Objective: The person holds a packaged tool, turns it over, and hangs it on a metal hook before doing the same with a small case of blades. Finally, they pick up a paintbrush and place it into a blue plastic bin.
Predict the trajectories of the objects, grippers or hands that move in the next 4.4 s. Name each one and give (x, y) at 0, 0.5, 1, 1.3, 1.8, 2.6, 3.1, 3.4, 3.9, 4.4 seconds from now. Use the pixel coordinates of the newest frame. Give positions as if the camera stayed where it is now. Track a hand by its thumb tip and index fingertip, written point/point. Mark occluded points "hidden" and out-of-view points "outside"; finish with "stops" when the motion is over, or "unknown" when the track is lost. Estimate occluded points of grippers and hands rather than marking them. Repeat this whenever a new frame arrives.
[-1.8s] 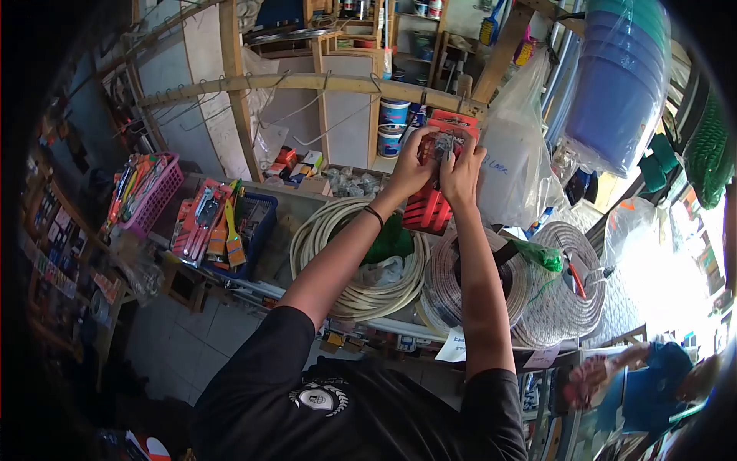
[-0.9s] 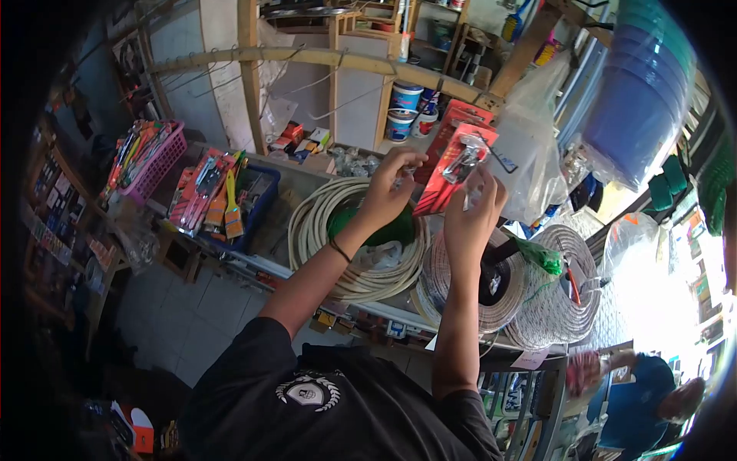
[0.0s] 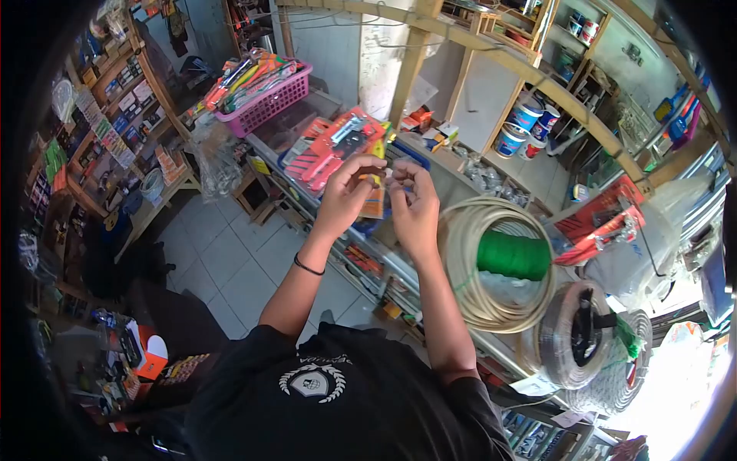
red packaged hand riveter: (336, 148) (336, 147) (334, 150) (333, 151) (332, 151) (327, 147) (392, 189) (457, 224) (531, 253) (614, 317)
left hand: (370, 182)/(383, 164) (322, 141)/(325, 121) (338, 139)/(338, 122) (326, 126)/(335, 124) (323, 123)/(335, 120) (314, 114)/(334, 112) (376, 144)/(398, 140) (449, 178)/(452, 139) (541, 214)/(552, 193) (636, 299)/(644, 272)
right hand: (395, 185)/(398, 167) (344, 151)/(357, 138) (334, 148)/(350, 128) (338, 138)/(363, 124) (337, 138)/(361, 124) (329, 128)/(364, 111) (401, 166)/(441, 143) (476, 210)/(515, 180) (561, 243)/(595, 218) (643, 315)/(666, 282)

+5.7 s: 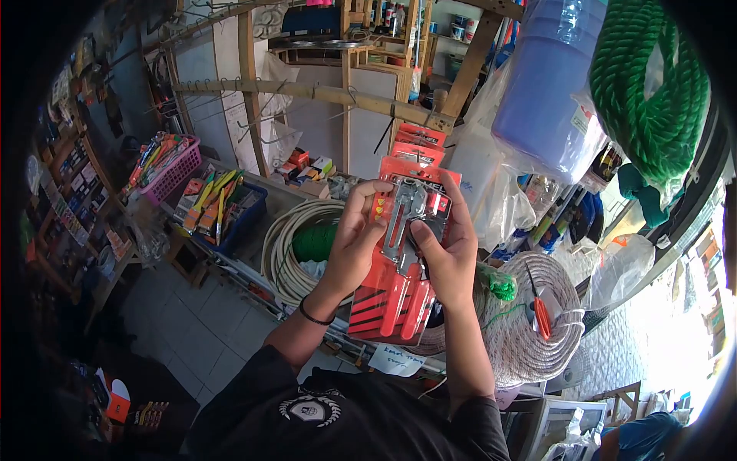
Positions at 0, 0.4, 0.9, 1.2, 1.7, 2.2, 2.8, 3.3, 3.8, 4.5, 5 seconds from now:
red packaged hand riveter: (403, 248) (399, 251) (398, 248) (403, 253) (403, 258) (381, 230) (383, 200) (401, 189) (413, 200) stops
left hand: (387, 219)/(390, 184) (382, 213)/(387, 181) (375, 212)/(385, 158) (384, 211)/(409, 155) (381, 221)/(405, 166) (375, 187)/(395, 153) (375, 165)/(384, 138) (349, 200)/(356, 176) (247, 219)/(253, 197) (138, 220)/(141, 206) (154, 191)/(158, 182)
right hand: (414, 224)/(445, 174) (410, 220)/(441, 168) (405, 222)/(425, 172) (413, 219)/(432, 172) (409, 225)/(429, 179) (392, 201)/(417, 161) (391, 183)/(408, 154) (370, 220)/(378, 190) (277, 227)/(281, 198) (161, 216)/(163, 199) (171, 193)/(174, 180)

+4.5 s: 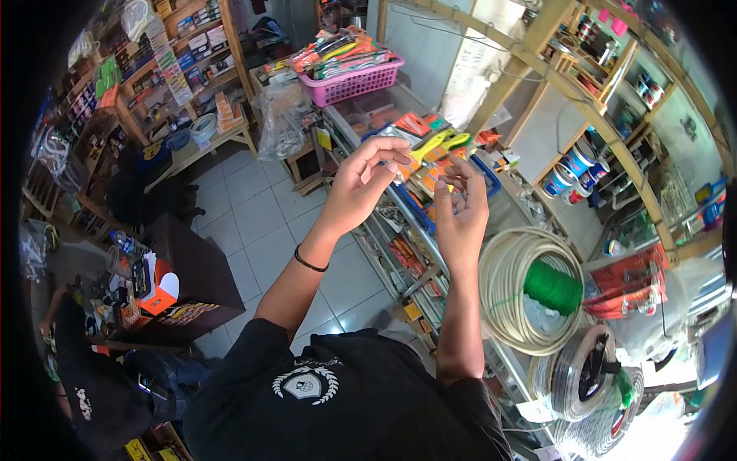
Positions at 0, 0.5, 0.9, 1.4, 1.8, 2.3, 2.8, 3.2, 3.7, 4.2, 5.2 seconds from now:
left hand: (396, 167)/(407, 145) (391, 114)/(399, 103) (398, 106)/(407, 100) (395, 105)/(406, 102) (395, 113)/(405, 106) (397, 122)/(403, 111) (395, 115)/(401, 105) (396, 114)/(400, 104) (397, 114)/(400, 103) (397, 104)/(404, 102) (394, 95)/(402, 102)
right hand: (440, 183)/(452, 159) (416, 132)/(426, 116) (415, 126)/(423, 111) (410, 125)/(424, 113) (411, 129)/(426, 119) (402, 129)/(430, 120) (402, 132)/(429, 122) (402, 129)/(427, 114) (401, 129)/(427, 117) (413, 120)/(437, 118) (428, 118)/(420, 118)

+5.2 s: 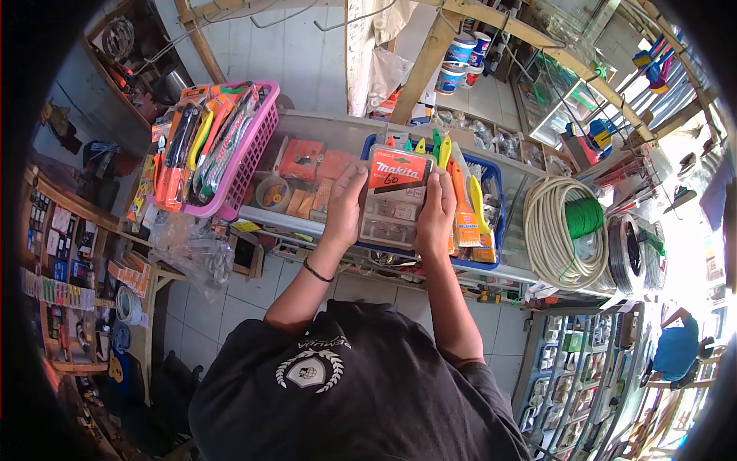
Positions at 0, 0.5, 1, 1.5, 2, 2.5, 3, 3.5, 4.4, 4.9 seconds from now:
Makita blade case marked 60: (394, 198) (457, 207) (616, 225) (646, 237) (653, 227) (643, 213) (634, 208) (632, 201) (624, 201) (616, 176)
left hand: (360, 167)/(377, 168) (427, 165)/(449, 166) (616, 198)/(614, 186) (658, 219)/(652, 196) (668, 207)/(662, 196) (658, 196)/(652, 180) (649, 185)/(646, 172) (644, 179)/(642, 167) (633, 174)/(634, 167) (628, 156)/(624, 153)
right hand: (436, 174)/(419, 178) (504, 182)/(490, 169) (645, 217)/(638, 195) (669, 231)/(667, 209) (672, 218)/(674, 197) (660, 204)/(667, 179) (650, 199)/(660, 175) (650, 195)/(659, 172) (647, 193)/(657, 172) (635, 175)/(645, 158)

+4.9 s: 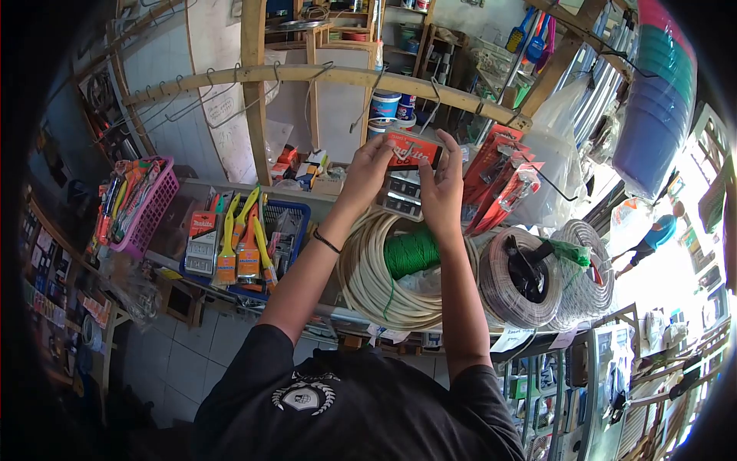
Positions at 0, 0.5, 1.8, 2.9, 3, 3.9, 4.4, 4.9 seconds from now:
Makita blade case marked 60: (405, 174) (421, 142) (429, 130) stops
left hand: (393, 141)/(403, 141) (414, 117)/(419, 120) (350, 192)/(362, 185) (173, 248)/(180, 241) (172, 245)/(178, 238) (183, 243)/(179, 226) (182, 238)/(180, 225) (184, 238)/(183, 231)
right hand: (423, 161)/(439, 132) (441, 130)/(459, 111) (385, 200)/(392, 183) (206, 243)/(210, 226) (202, 241)/(207, 224) (200, 246)/(208, 224) (197, 235)/(205, 229) (199, 236)/(206, 228)

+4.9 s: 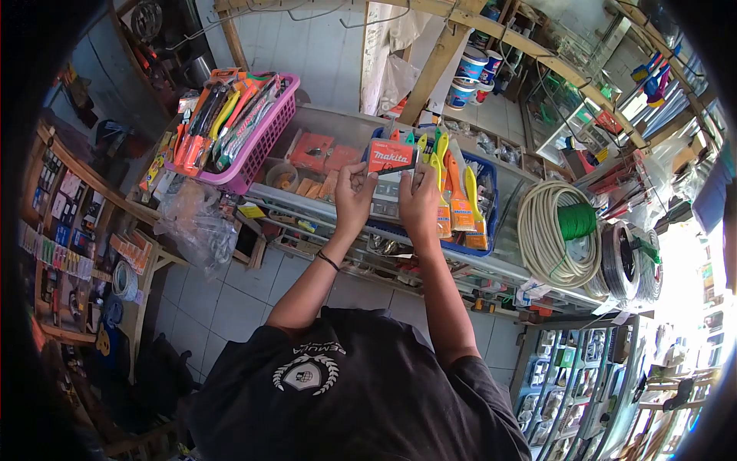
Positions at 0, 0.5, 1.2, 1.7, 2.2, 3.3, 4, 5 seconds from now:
Makita blade case: (388, 180) (397, 178) (415, 171) (505, 191) (616, 223) (619, 196) (612, 183) (607, 137)
left hand: (375, 174)/(368, 166) (372, 158)/(386, 163) (396, 144)/(407, 146) (492, 159)/(504, 150) (619, 201)/(617, 187) (620, 165)/(621, 158) (615, 159)/(613, 156) (610, 126)/(601, 124)
right hand: (405, 176)/(418, 169) (421, 166)/(420, 165) (441, 159)/(445, 144) (527, 189)/(555, 153) (631, 213)/(643, 196) (638, 178)/(642, 165) (629, 172)/(630, 166) (619, 137)/(619, 139)

